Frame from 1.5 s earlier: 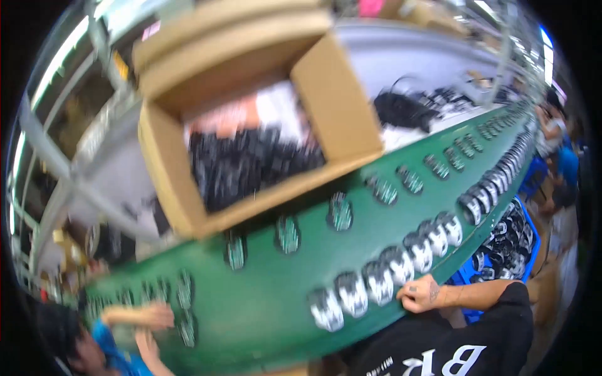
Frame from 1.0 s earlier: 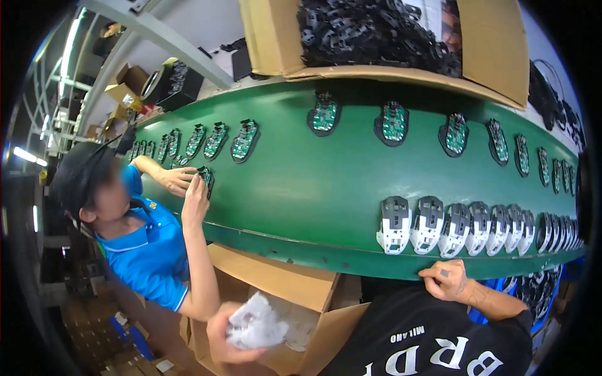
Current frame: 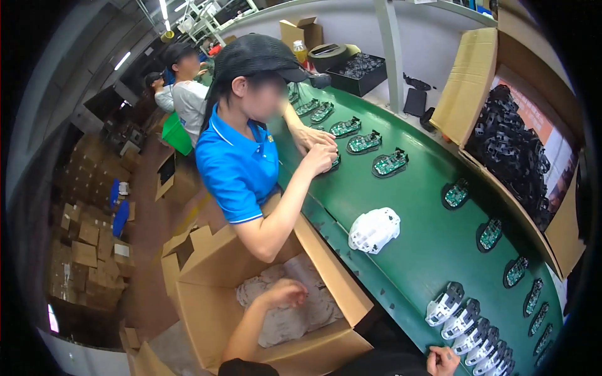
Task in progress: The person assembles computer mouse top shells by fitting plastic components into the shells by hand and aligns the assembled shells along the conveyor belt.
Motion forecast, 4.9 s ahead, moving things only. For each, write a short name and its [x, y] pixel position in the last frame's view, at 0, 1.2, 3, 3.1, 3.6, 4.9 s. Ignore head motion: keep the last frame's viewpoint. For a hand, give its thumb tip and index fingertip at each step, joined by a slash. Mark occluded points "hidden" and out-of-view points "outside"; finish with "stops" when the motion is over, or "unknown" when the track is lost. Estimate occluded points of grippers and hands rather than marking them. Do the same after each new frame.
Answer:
stack of white mouse shells: hidden hidden [286, 290] [276, 291] [405, 304] [396, 239]
left hand: [301, 289]/[306, 291] [311, 328]/[302, 304] [295, 298]/[281, 280] [282, 301]/[266, 275] [406, 332]/[430, 285] [414, 239]/[410, 213]
right hand: [435, 352]/[433, 348] [433, 349]/[433, 346] [427, 349]/[427, 347] [428, 350]/[427, 347] [425, 357]/[425, 354] [507, 283]/[508, 277]

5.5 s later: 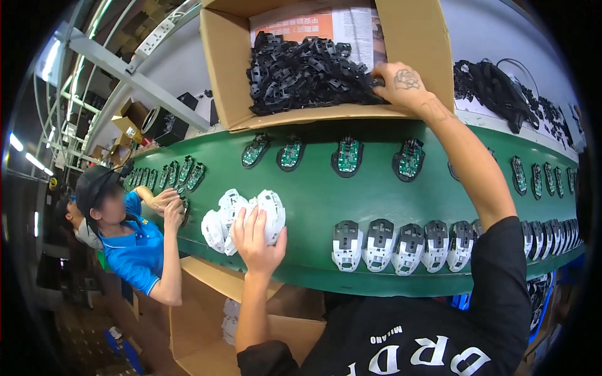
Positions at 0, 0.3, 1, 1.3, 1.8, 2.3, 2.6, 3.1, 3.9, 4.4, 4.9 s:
white mouse top shell: [272, 214] [303, 224] [364, 244] [379, 249] [378, 251] [359, 243] [366, 240] [363, 246] [327, 232] [337, 222] [321, 228]
black plastic button plate: [378, 83] [355, 183] [393, 231] [409, 225] [401, 224] [369, 232] [374, 237] [368, 247] [319, 232] [326, 222] [303, 236]
left hand: [279, 229]/[263, 212] [316, 249]/[282, 217] [373, 259]/[354, 227] [378, 262]/[371, 234] [382, 263]/[373, 236] [363, 249]/[349, 231] [364, 253]/[355, 231] [369, 259]/[355, 235] [304, 233]/[313, 219] [337, 230]/[313, 214] [310, 233]/[296, 232]
right hand: [380, 89]/[379, 79] [377, 192]/[372, 165] [394, 236]/[395, 216] [407, 229]/[406, 212] [403, 228]/[401, 210] [375, 260]/[378, 211] [369, 258]/[377, 210] [365, 259]/[374, 228] [395, 202]/[397, 192] [446, 106]/[445, 98] [446, 85]/[448, 85]

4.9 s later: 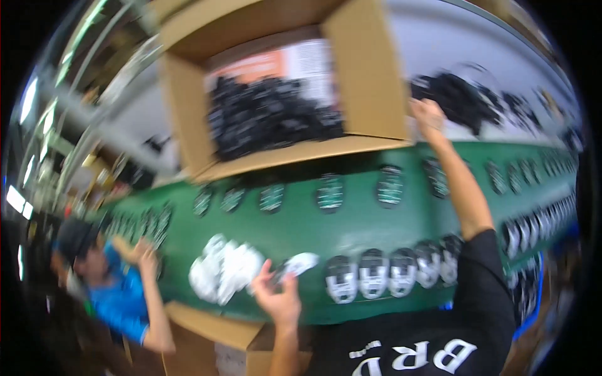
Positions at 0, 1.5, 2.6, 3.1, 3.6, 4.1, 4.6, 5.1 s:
white mouse top shell: [296, 267] [346, 263] [354, 253] [352, 257] [350, 253] [351, 249] stops
left hand: [287, 273]/[272, 274] [360, 292]/[341, 254] [357, 279]/[334, 241] [353, 281]/[339, 246] [352, 276]/[337, 241] [344, 272]/[334, 236] [339, 271]/[327, 236] [345, 273]/[336, 235]
right hand: [412, 106]/[414, 105] [369, 288]/[366, 282] [369, 280]/[363, 277] [363, 286]/[359, 282] [362, 283]/[358, 275] [356, 278]/[352, 270] [355, 283]/[349, 274] [358, 279]/[354, 273]

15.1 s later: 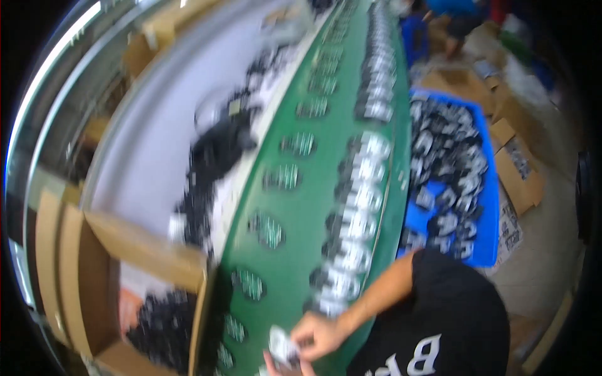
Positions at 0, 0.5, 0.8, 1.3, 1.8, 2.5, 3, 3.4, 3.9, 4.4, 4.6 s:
white mouse top shell: [283, 347] [278, 350] [268, 356] hidden hidden [307, 328] [311, 324] [319, 326] [322, 325] [323, 327] [324, 330]
black plastic button plate: hidden [284, 367] [260, 366] hidden hidden hidden hidden hidden hidden hidden hidden
left hand: [303, 354]/[267, 350] [286, 372]/[272, 357] [276, 373]/[239, 360] [266, 363]/[287, 342] [296, 346]/[271, 344] [307, 339]/[292, 329] [323, 332]/[300, 322] [336, 329]/[304, 321] [337, 327]/[307, 317] [337, 330]/[306, 318] [335, 333]/[307, 319]
right hand: [302, 354]/[298, 350] [311, 350]/[298, 348] [333, 286]/[313, 281] [367, 135]/[369, 112] stops

